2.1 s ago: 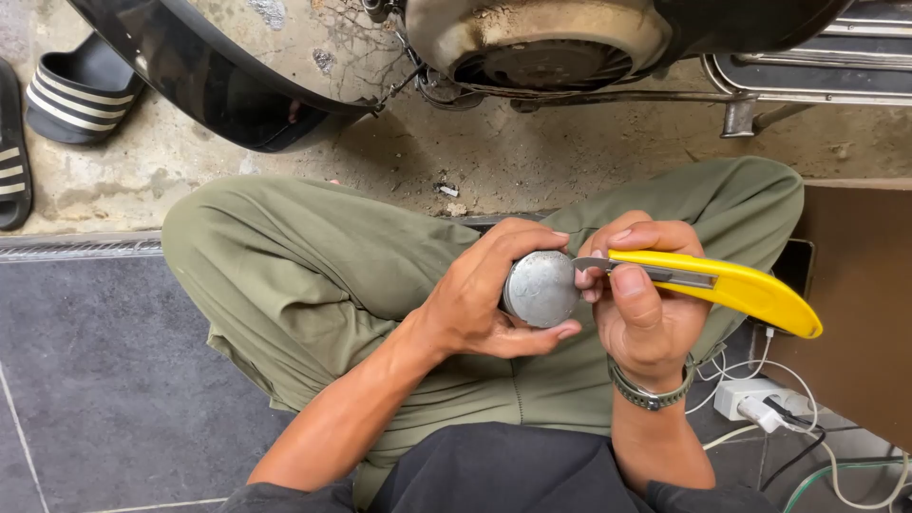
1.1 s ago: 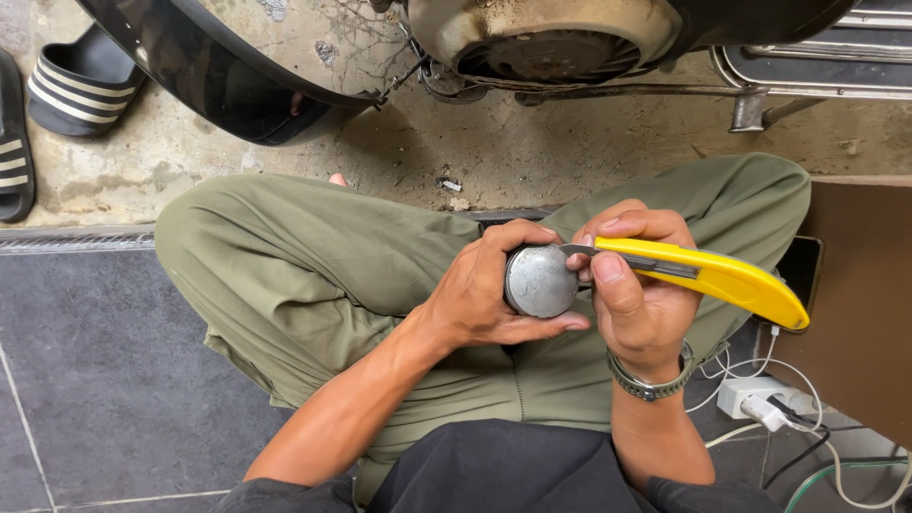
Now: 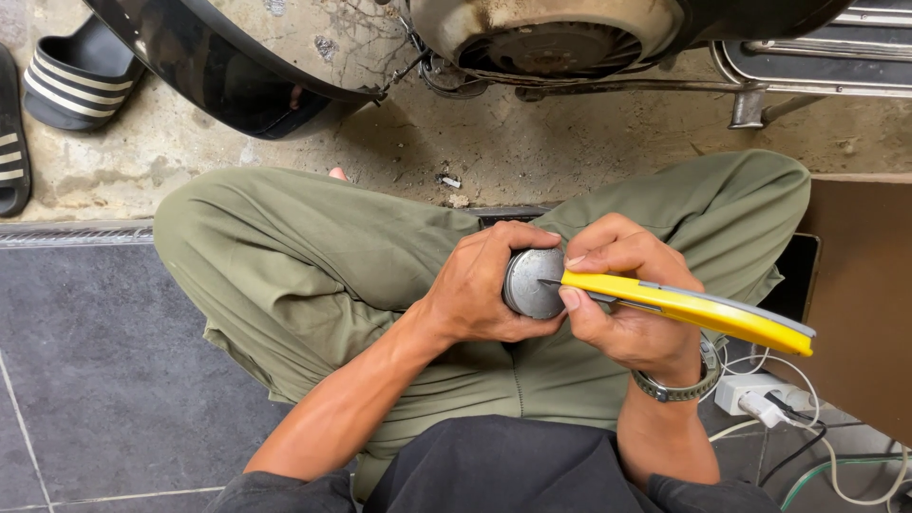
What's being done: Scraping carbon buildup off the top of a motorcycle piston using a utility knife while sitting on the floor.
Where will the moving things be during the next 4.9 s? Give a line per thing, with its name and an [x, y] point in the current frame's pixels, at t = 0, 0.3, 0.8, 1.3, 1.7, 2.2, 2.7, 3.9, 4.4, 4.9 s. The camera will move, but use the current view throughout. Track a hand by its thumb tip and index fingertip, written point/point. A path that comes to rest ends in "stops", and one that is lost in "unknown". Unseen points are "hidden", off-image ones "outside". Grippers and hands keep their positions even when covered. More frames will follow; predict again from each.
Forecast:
yellow utility knife: [681, 305] [680, 304] [684, 303] [676, 302] [707, 311] [684, 312] [675, 313] [665, 321] stops
right hand: [558, 288]/[575, 272] [561, 283]/[573, 271] [560, 287]/[573, 272] [561, 279]/[575, 264] [590, 284]/[616, 267] [566, 284]/[584, 268] [552, 291]/[569, 277] [550, 285]/[563, 278] [548, 287]/[560, 280] [544, 289]/[555, 284]

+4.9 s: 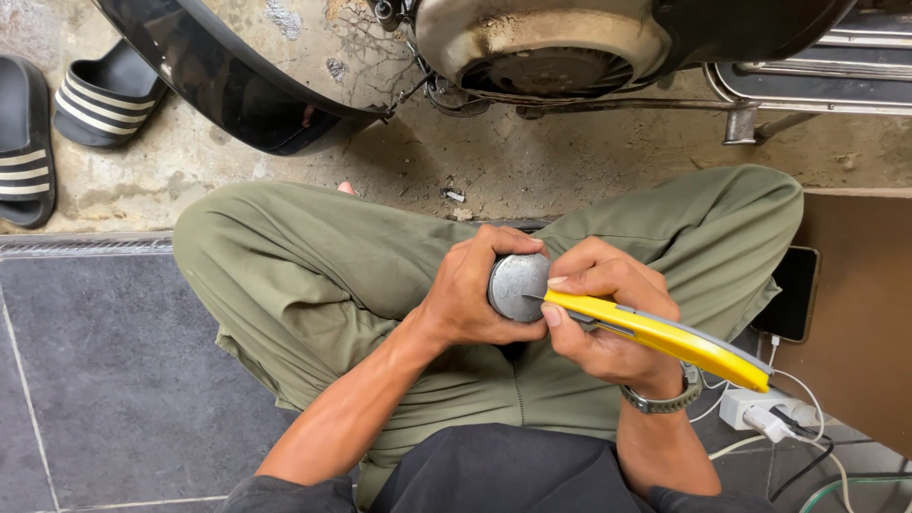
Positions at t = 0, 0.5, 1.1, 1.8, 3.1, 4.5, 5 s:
left hand: [558, 311]/[533, 248] [557, 311]/[531, 249] [551, 313]/[531, 246] [551, 315]/[532, 249] [548, 318]/[532, 249] stops

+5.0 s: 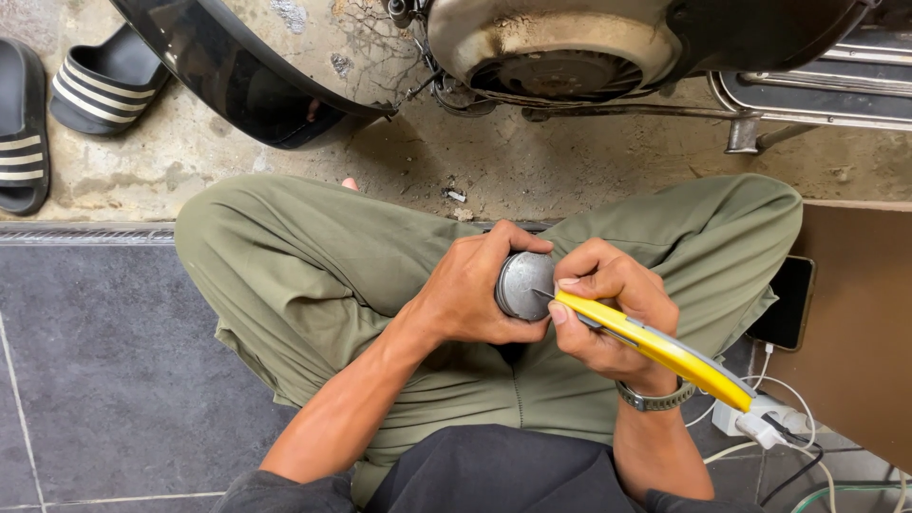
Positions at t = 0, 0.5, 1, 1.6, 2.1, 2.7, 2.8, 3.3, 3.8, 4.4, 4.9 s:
yellow utility knife: [650, 342] [667, 334] [662, 332] [661, 342] [661, 338] [662, 352] [660, 351] stops

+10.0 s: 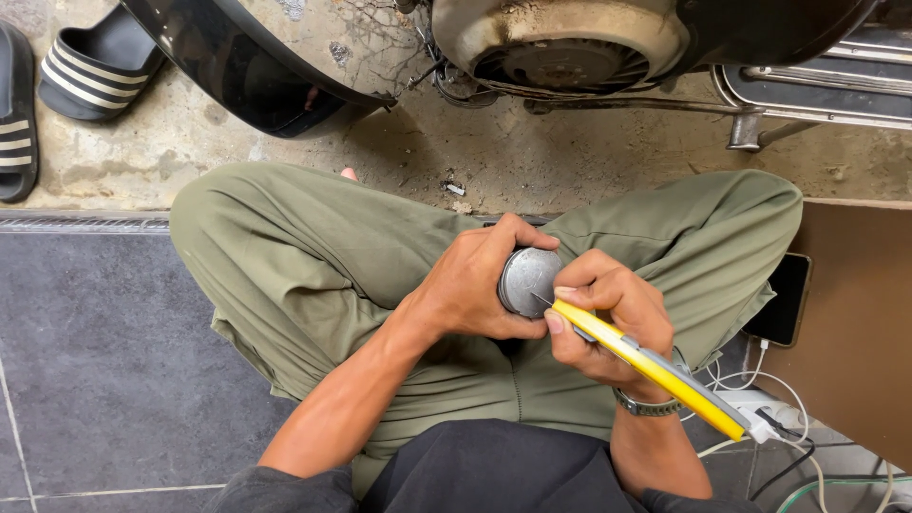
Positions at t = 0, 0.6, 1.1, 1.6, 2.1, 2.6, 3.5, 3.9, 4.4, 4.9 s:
yellow utility knife: [646, 362] [648, 358] [646, 357] [649, 356] [650, 355] [651, 357] [691, 343] [673, 338] [657, 332] [651, 327]
left hand: [543, 319]/[543, 244] [546, 319]/[544, 243] [545, 318]/[542, 244] [545, 317]/[541, 243] [544, 317]/[542, 243] [544, 319]/[543, 244] [557, 321]/[554, 249] [565, 304]/[563, 238] [562, 294]/[561, 229] [561, 292]/[555, 232]
right hand: [543, 305]/[565, 300] [548, 299]/[568, 295] [546, 303]/[566, 298] [550, 302]/[569, 296] [550, 303]/[567, 297] [548, 304]/[567, 298] [596, 291]/[618, 283] [577, 295]/[598, 275] [560, 284]/[577, 279] [555, 285]/[570, 278]

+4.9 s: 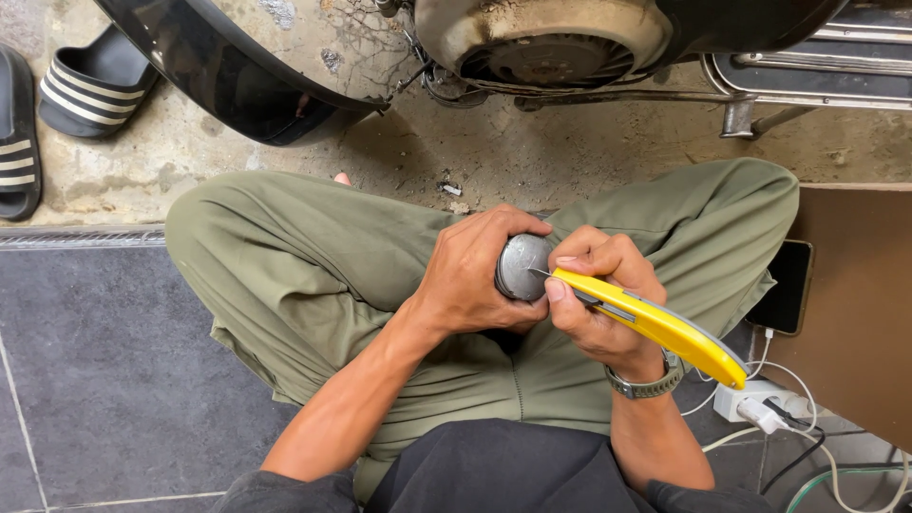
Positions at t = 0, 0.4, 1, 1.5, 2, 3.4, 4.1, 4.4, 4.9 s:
yellow utility knife: [646, 318] [640, 324] [632, 339] [616, 353] [616, 354] [635, 339] stops
right hand: [549, 280]/[564, 273] [543, 284]/[558, 277] [537, 285]/[555, 278] [527, 288]/[549, 281] [526, 287]/[548, 280] [541, 289]/[556, 282] stops

